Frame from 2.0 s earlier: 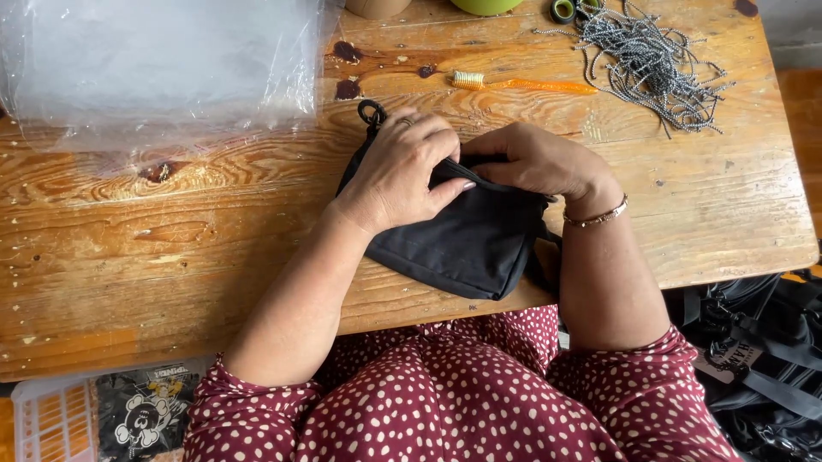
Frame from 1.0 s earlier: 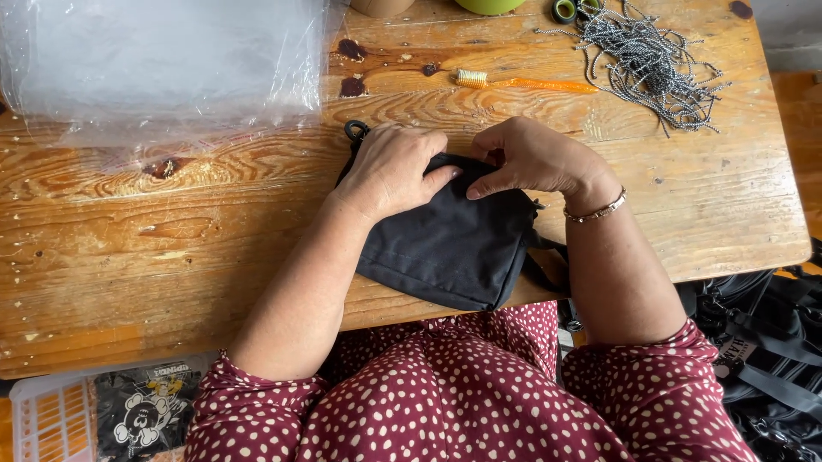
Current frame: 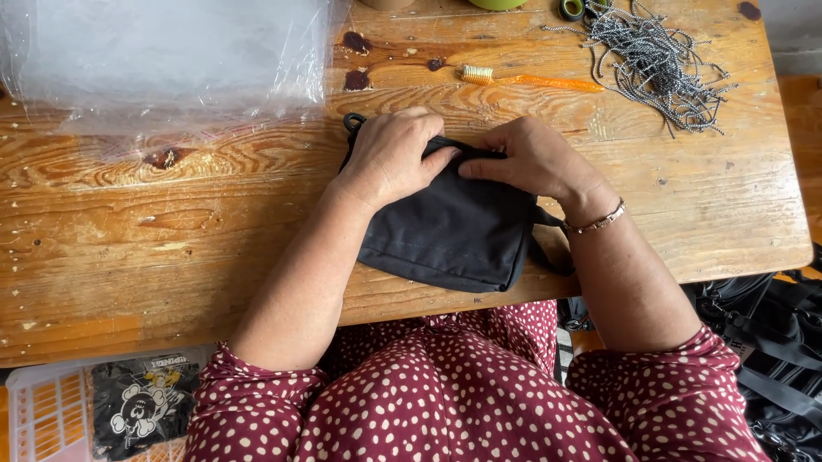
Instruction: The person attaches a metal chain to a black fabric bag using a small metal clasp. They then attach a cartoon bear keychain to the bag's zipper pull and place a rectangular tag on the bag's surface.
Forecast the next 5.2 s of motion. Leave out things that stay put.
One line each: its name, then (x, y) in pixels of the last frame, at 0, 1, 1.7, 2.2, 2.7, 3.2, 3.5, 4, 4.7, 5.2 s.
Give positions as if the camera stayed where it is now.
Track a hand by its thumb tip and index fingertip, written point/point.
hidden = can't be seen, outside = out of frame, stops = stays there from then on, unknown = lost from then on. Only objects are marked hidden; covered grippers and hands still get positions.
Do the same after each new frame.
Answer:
black fabric bag: (444, 213) (443, 218) (444, 217) (443, 211) (443, 200) (447, 198) (449, 199) (454, 198) stops
left hand: (451, 153)/(438, 142) (440, 171)/(437, 153) (439, 165)/(428, 157) (438, 155)/(430, 144) (438, 148)/(427, 134) (441, 144)/(425, 130) (441, 151)/(427, 129) (454, 156)/(428, 127) (463, 151)/(451, 108) (492, 184)/(468, 128)
right hand: (459, 174)/(473, 167) (470, 162)/(475, 155) (475, 156)/(500, 158) (472, 155)/(503, 156) (477, 164)/(497, 146) (463, 140)/(468, 120) (462, 133)/(470, 127) (488, 160)/(482, 123) (487, 162)/(480, 132) (497, 152)/(509, 122)

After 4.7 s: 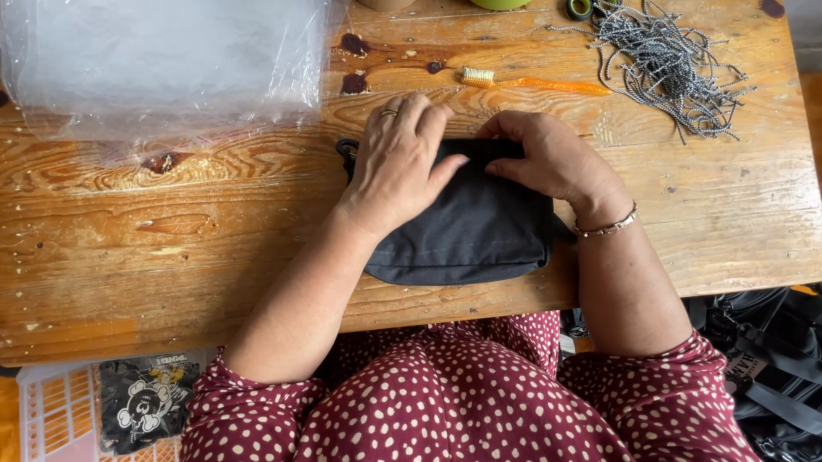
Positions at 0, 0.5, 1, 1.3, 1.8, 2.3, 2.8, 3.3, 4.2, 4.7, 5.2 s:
black fabric bag: (455, 212) (454, 209) (451, 202) (448, 205) (432, 218) (427, 219) (429, 219) (423, 222) stops
left hand: (460, 159)/(446, 115) (489, 194)/(465, 135) (485, 191)/(458, 117) (498, 180)/(453, 98) (506, 157)/(490, 136) (507, 165)/(495, 125) (503, 161)/(486, 137) (495, 147)/(481, 133) (471, 129)/(459, 133) (484, 127)/(463, 134) (457, 126)/(437, 137)
right hand: (485, 170)/(478, 139) (495, 160)/(508, 129) (525, 164)/(522, 121) (526, 167)/(526, 115) (525, 153)/(521, 117) (510, 157)/(502, 121) (520, 155)/(509, 106) (488, 154)/(498, 129) (489, 144)/(479, 141) (467, 168)/(483, 146) (469, 168)/(485, 156)

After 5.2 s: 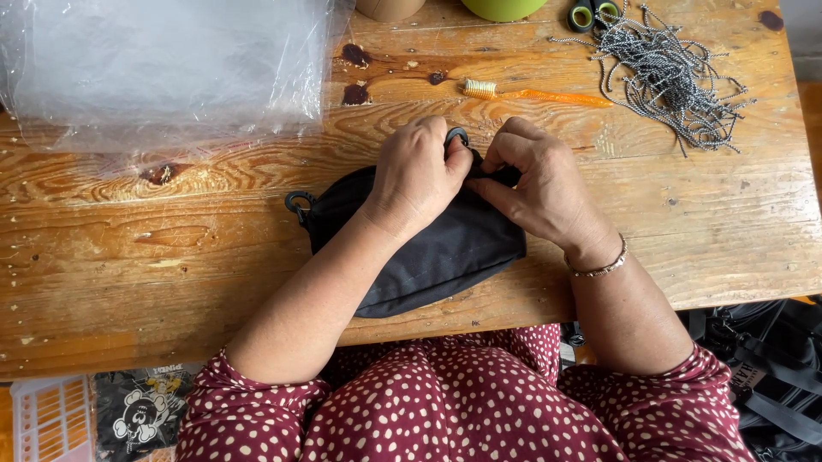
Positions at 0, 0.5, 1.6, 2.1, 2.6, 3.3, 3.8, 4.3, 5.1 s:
black fabric bag: (421, 236) (416, 232) (447, 208) (469, 226) (490, 194) (490, 200) (488, 195) (494, 205) (511, 210)
left hand: (459, 140)/(439, 150) (460, 122)/(444, 138) (445, 165)/(426, 132) (452, 174)/(463, 144) (434, 182)/(429, 132) (411, 133)/(419, 136) (421, 114)/(406, 129) (446, 114)/(433, 127) (448, 186)/(459, 119)
right hand: (471, 182)/(487, 170) (471, 177)/(471, 149) (513, 157)/(528, 139) (476, 161)/(452, 128) (520, 123)/(507, 118) (498, 129)/(507, 131) (498, 123)/(507, 125) (452, 164)/(468, 112) (472, 149)/(467, 149)

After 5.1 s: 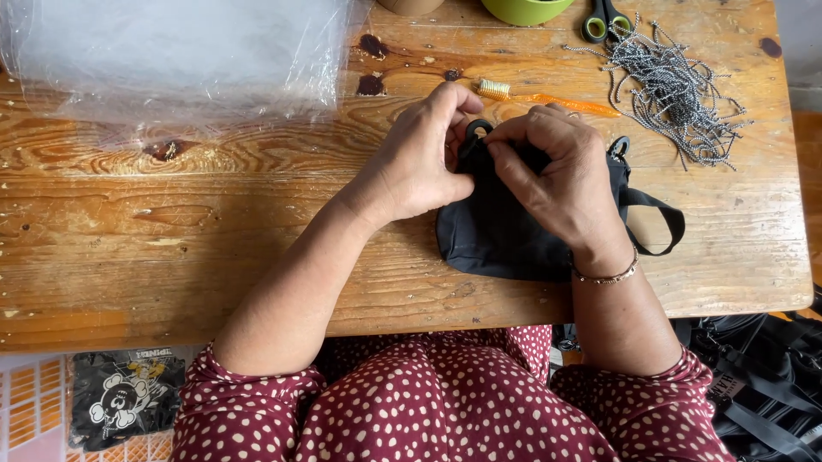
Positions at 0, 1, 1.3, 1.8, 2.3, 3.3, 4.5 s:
black fabric bag: (527, 208) (532, 216) (533, 217) (535, 217) (537, 216) (540, 219) (534, 205)
left hand: (464, 181)/(481, 115) (478, 183)/(472, 56) (474, 181)/(474, 57) (478, 183)/(502, 63) (482, 181)/(501, 68) (482, 185)/(513, 87) (480, 156)/(462, 83)
right hand: (493, 146)/(489, 145) (495, 165)/(491, 161) (485, 167)/(488, 159) (501, 169)/(493, 154) (502, 170)/(492, 149) (505, 177)/(498, 159) (495, 166)/(523, 123)

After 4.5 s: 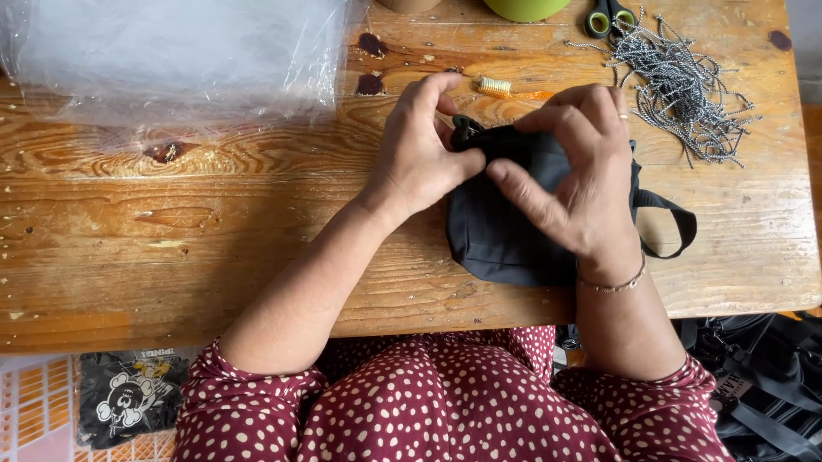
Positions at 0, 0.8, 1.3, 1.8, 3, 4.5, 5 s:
black fabric bag: (534, 205) (637, 168) (481, 183) (480, 192) (470, 202) (461, 207) (457, 211)
left hand: (479, 156)/(461, 82) (453, 93)/(433, 39) (461, 131)/(462, 95) (485, 141)/(478, 109) (536, 95)/(532, 95) (516, 113)/(501, 110) (516, 120)/(500, 117)
right hand: (493, 167)/(521, 123) (761, 200)/(790, 123) (568, 141)/(552, 129) (524, 132)/(539, 131) (506, 129)/(516, 106) (502, 151)/(528, 107) (506, 137)/(513, 116)

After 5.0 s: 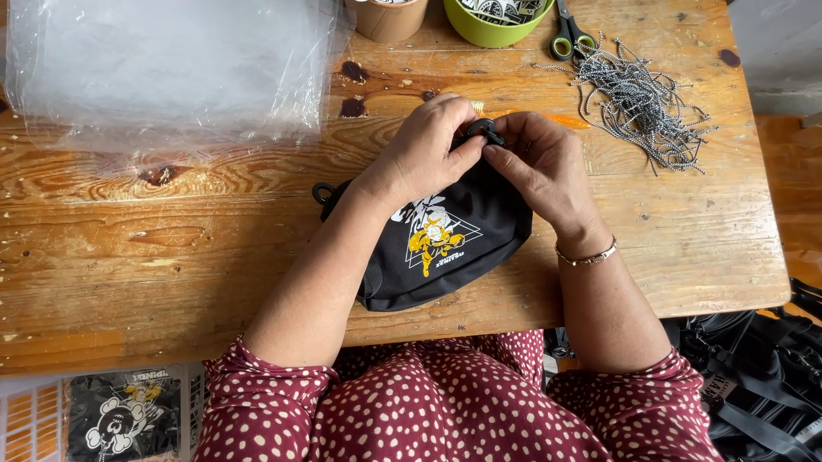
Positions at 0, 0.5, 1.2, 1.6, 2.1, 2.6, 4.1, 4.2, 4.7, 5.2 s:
left hand: (485, 136)/(471, 133) (487, 154)/(474, 145) (484, 160)/(476, 149) (491, 157)/(477, 153) (492, 162)/(473, 162) (490, 168)/(475, 162) (493, 168)/(477, 161) (489, 176)/(480, 164) (489, 166)/(492, 149) (496, 166)/(488, 152)
right hand: (478, 151)/(484, 132) (484, 164)/(490, 139) (481, 159)/(494, 140) (488, 180)/(493, 141) (485, 173)/(488, 140) (489, 160)/(493, 142) (486, 152)/(495, 141) (488, 156)/(497, 145) (490, 149)/(504, 140) (496, 150)/(506, 142)

